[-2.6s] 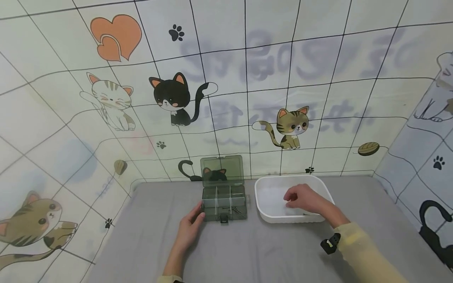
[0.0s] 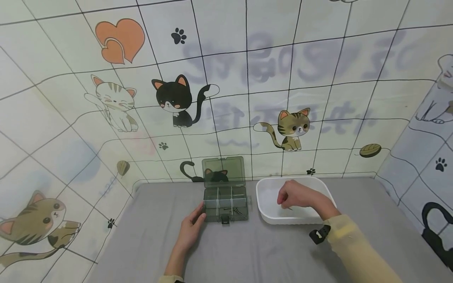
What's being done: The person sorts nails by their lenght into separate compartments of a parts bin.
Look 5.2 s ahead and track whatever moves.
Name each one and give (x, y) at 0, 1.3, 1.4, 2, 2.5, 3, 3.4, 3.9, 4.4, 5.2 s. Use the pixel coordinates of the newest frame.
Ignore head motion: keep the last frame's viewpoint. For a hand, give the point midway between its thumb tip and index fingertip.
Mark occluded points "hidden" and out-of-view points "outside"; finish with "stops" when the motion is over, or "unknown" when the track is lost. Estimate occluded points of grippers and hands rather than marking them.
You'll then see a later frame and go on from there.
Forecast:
small metal nail: (289, 208) (227, 198) (222, 199) (216, 200) hidden hidden hidden hidden hidden hidden
translucent green parts bin lid: (224, 171) (224, 171) (224, 171) (224, 171) (224, 171) (224, 171) (223, 169) (222, 171) (222, 173) (219, 184)
right hand: (283, 207) (231, 200) (228, 200) (222, 201) (237, 183) (247, 168) (245, 167) (244, 168) (242, 169) (232, 189)

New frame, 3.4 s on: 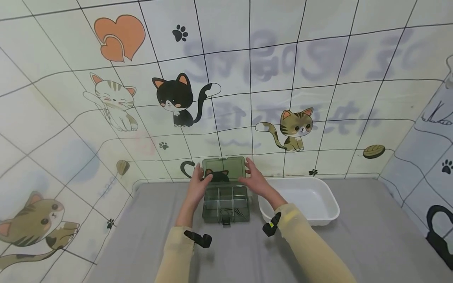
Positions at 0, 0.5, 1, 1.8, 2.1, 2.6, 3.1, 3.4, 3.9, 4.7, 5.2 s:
translucent green parts bin lid: (224, 170) (223, 171) (223, 174) (220, 185) (221, 192) (225, 201) stops
left hand: (207, 169) (207, 170) (207, 172) (210, 188) (211, 193) (212, 200) (214, 205) stops
right hand: (246, 167) (245, 168) (244, 170) (234, 190) (234, 197) (235, 207) (234, 217) (231, 216) (229, 213) stops

